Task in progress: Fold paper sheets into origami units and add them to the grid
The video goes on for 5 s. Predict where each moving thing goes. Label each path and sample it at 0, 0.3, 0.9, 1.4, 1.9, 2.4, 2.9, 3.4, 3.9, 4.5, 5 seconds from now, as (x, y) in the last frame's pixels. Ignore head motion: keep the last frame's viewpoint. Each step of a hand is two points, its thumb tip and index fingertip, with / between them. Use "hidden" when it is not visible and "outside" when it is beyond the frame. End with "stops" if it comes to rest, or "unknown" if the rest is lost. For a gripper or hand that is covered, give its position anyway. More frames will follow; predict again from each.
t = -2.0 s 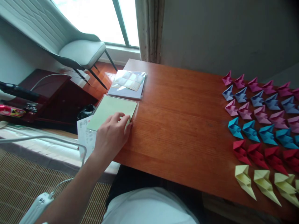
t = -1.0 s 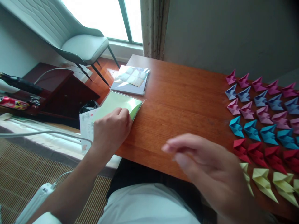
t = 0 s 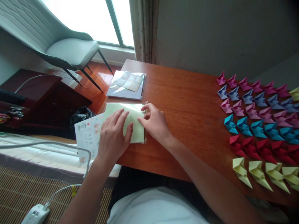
pale green paper sheet: (127, 123) (143, 122) (180, 140) (186, 139) (192, 135) (190, 133) (188, 133) (189, 133) (201, 132) (200, 140) (196, 138)
left hand: (131, 124)/(130, 113) (132, 124)/(129, 111) (165, 145)/(171, 134) (169, 149)/(177, 148) (173, 141)/(181, 125) (192, 161)/(196, 142) (193, 158)/(192, 138) (192, 154)/(192, 139) (185, 139)/(189, 120) (183, 133)/(179, 133) (183, 130)/(178, 131)
right hand: (139, 118)/(141, 112) (157, 117)/(158, 109) (194, 137)/(194, 122) (206, 143)/(204, 134) (204, 146)/(202, 139) (206, 138)/(205, 130) (195, 137)/(198, 132) (195, 136)/(201, 134) (213, 138)/(211, 139) (217, 138)/(219, 130) (213, 137)/(213, 136)

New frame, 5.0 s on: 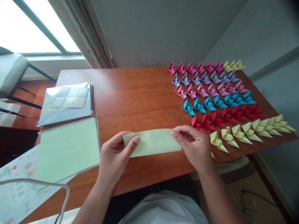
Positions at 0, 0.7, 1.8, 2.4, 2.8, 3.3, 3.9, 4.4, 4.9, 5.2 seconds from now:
pale green paper sheet: (153, 142) (153, 144) (156, 147) (159, 147) (158, 147) (158, 147) (156, 147) stops
right hand: (172, 133)/(172, 132) (176, 133)/(175, 134) (181, 135)/(180, 137) (181, 135)/(181, 134) (181, 136)/(181, 134) (181, 136)/(181, 134) (180, 136)/(179, 135) (178, 136)/(177, 135) stops

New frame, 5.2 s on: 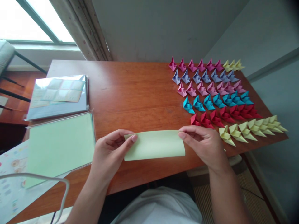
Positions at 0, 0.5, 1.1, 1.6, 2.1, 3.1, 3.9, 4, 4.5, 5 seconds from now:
pale green paper sheet: (155, 145) (154, 145) (154, 136) (154, 135) (154, 136) (150, 134) stops
left hand: (139, 136)/(134, 139) (139, 136)/(134, 139) (135, 131)/(136, 134) (137, 131)/(143, 126) (145, 134)/(148, 137) (156, 185)/(154, 142) (156, 184)/(161, 142) (154, 185)/(158, 144) (149, 185)/(137, 156) (171, 179)/(158, 148)
right hand: (178, 133)/(177, 133) (178, 133)/(177, 134) (169, 124)/(169, 129) (168, 124)/(165, 124) (158, 128)/(159, 130) (167, 156)/(155, 142) (174, 156)/(166, 141) (174, 156)/(166, 141) (174, 155)/(166, 141) (169, 149)/(164, 140)

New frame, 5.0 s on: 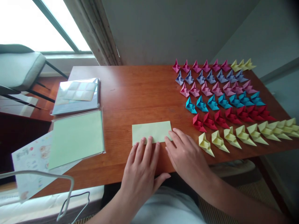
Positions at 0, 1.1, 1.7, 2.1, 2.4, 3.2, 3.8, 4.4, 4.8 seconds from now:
pale green paper sheet: (152, 133) (152, 133) (153, 131) (152, 130) (161, 139) (164, 148) (163, 129) (162, 141) (162, 142)
left hand: (170, 175)/(159, 144) (152, 167)/(146, 142) (149, 157)/(149, 140) (149, 147)/(152, 138) (153, 148)/(156, 147) (157, 141)/(158, 145) (157, 141)/(161, 133) (156, 134)/(157, 135) (158, 134)/(160, 135)
right hand: (169, 146)/(164, 138) (178, 151)/(171, 140) (169, 142)/(161, 134) (165, 143)/(161, 144) (165, 143)/(165, 145) (164, 137)/(164, 138) (164, 138)/(160, 136) (168, 133)/(174, 122) (164, 132)/(164, 134)

